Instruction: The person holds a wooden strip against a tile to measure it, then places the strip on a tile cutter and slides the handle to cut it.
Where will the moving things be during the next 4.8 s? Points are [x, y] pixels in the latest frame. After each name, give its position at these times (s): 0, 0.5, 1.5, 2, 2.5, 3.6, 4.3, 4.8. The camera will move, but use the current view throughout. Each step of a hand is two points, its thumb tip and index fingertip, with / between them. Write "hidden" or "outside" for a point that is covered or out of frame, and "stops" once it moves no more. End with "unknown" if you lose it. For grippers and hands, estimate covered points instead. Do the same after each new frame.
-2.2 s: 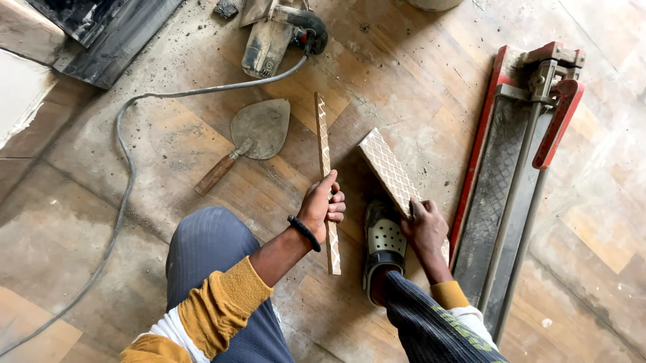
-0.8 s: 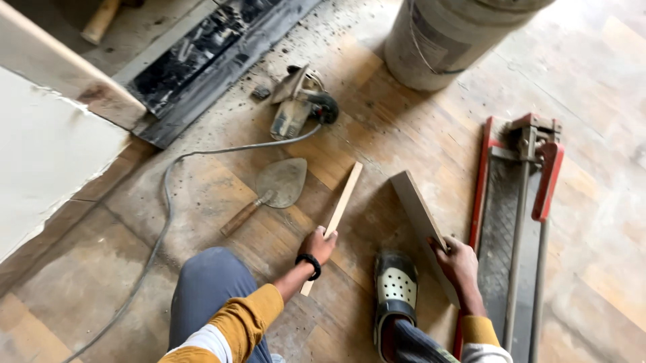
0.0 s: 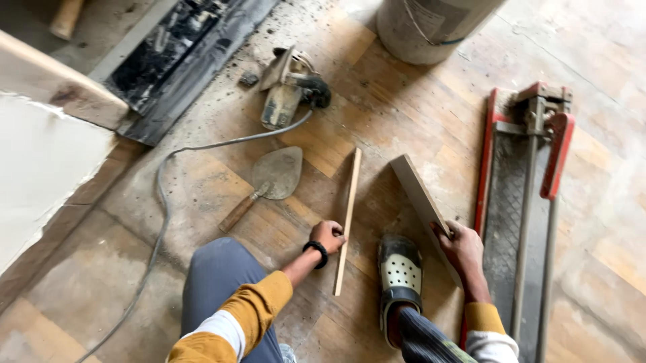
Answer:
thin beige tile strip: [347, 222] [350, 217] [357, 221] [330, 217] [315, 234] [372, 226] [357, 223] [354, 226]
rectangular light gray tile: [427, 217] [428, 218] [414, 214] [417, 201] [420, 189] [425, 191] stops
left hand: [346, 238]/[341, 233] [353, 237]/[345, 231] [359, 238]/[359, 238] [341, 219]/[335, 222] [326, 241]/[322, 244] [378, 234]/[374, 239] [364, 252]/[348, 228] [348, 266]/[342, 229]

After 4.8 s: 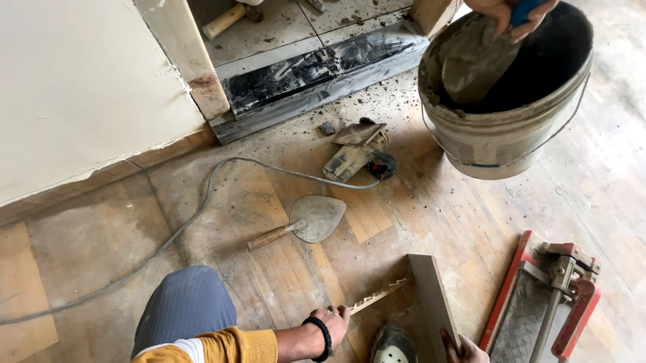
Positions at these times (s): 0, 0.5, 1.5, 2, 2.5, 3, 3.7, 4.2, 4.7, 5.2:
thin beige tile strip: [351, 310] [350, 309] [350, 314] [351, 317] [347, 322] [348, 327] [349, 326] [353, 329] stops
left hand: [326, 348]/[338, 306] [324, 347]/[336, 306] [327, 345]/[336, 309] [324, 350]/[335, 312] [325, 354]/[333, 318] [325, 355]/[327, 329] [326, 345]/[332, 317] [333, 353]/[334, 330] [337, 353]/[337, 336] [337, 356]/[338, 335]

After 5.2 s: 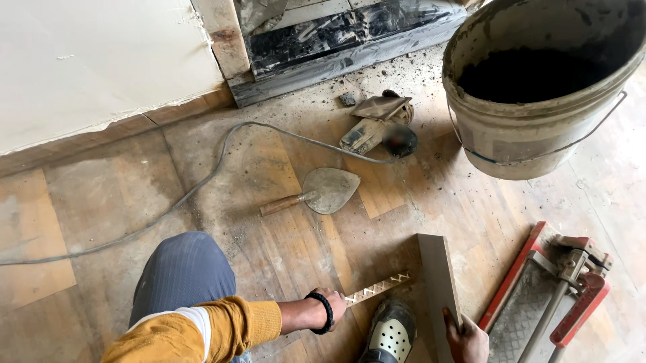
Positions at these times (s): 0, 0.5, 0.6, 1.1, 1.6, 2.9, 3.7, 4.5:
rectangular light gray tile: [440, 297] [440, 297] [439, 296] [440, 296] [440, 295] [429, 309] stops
left hand: [329, 322]/[333, 302] [329, 321]/[333, 300] [328, 322]/[334, 300] [330, 323]/[334, 300] [329, 323]/[334, 298] [344, 302]/[335, 299] [347, 305]/[335, 298] [342, 310]/[332, 296]
right hand: [445, 312]/[452, 312] [445, 310]/[452, 310] [445, 310]/[453, 310] [445, 310]/[453, 311] [445, 310]/[453, 312] [432, 315]/[441, 331] stops

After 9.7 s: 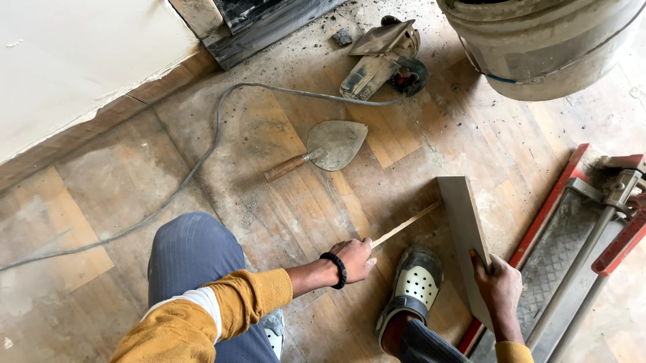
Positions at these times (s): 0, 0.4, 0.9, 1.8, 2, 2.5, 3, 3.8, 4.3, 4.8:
thin beige tile strip: [376, 243] [377, 243] [377, 245] [379, 252] [386, 257] [391, 269] [393, 268] [416, 274] [407, 275] [405, 265]
rectangular light gray tile: [467, 247] [467, 248] [467, 250] [470, 255] [469, 256] [459, 249] [460, 271] [453, 343] [452, 326] [461, 324]
left hand: [374, 260]/[364, 251] [373, 262]/[364, 251] [373, 262]/[363, 252] [368, 265]/[364, 258] [376, 270]/[372, 276] [399, 284]/[385, 284] [397, 287]/[388, 285] [412, 291]/[406, 288] [407, 290]/[398, 286] [408, 282]/[398, 278]
right hand: [472, 254]/[481, 261] [472, 254]/[481, 263] [472, 256]/[481, 264] [475, 258]/[484, 269] [475, 260]/[484, 268] [462, 269]/[473, 274] [465, 287]/[472, 301] [454, 360]/outside [463, 332]/[454, 340] [484, 331]/[485, 336]

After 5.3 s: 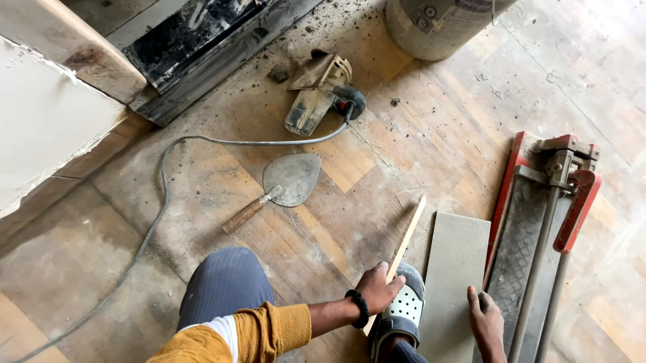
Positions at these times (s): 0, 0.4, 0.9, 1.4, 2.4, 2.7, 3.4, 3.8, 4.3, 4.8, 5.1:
thin beige tile strip: [395, 264] [383, 257] [361, 242] [308, 254] [303, 250] [301, 252] [323, 250] [380, 253] [383, 283] [403, 283] [406, 278]
rectangular light gray tile: [454, 290] [454, 292] [483, 228] [456, 173] [427, 179] [387, 162] [429, 169] stops
left hand: [404, 278]/[393, 280] [393, 266]/[386, 269] [371, 252]/[364, 258] [316, 263]/[312, 271] [310, 259]/[307, 269] [309, 260]/[304, 273] [330, 263]/[327, 271] [381, 267]/[375, 277] [377, 290]/[379, 293] [375, 294]/[377, 296] [382, 295]/[374, 301]
right hand: [471, 289]/[475, 298] [470, 299]/[470, 306] [496, 234]/[496, 241] [471, 172]/[484, 181] [439, 181]/[440, 193] [399, 164]/[400, 178] [440, 186]/[438, 189] [455, 285]/[459, 287] [510, 288]/[523, 292] [551, 204]/[561, 222] [538, 214]/[553, 229]

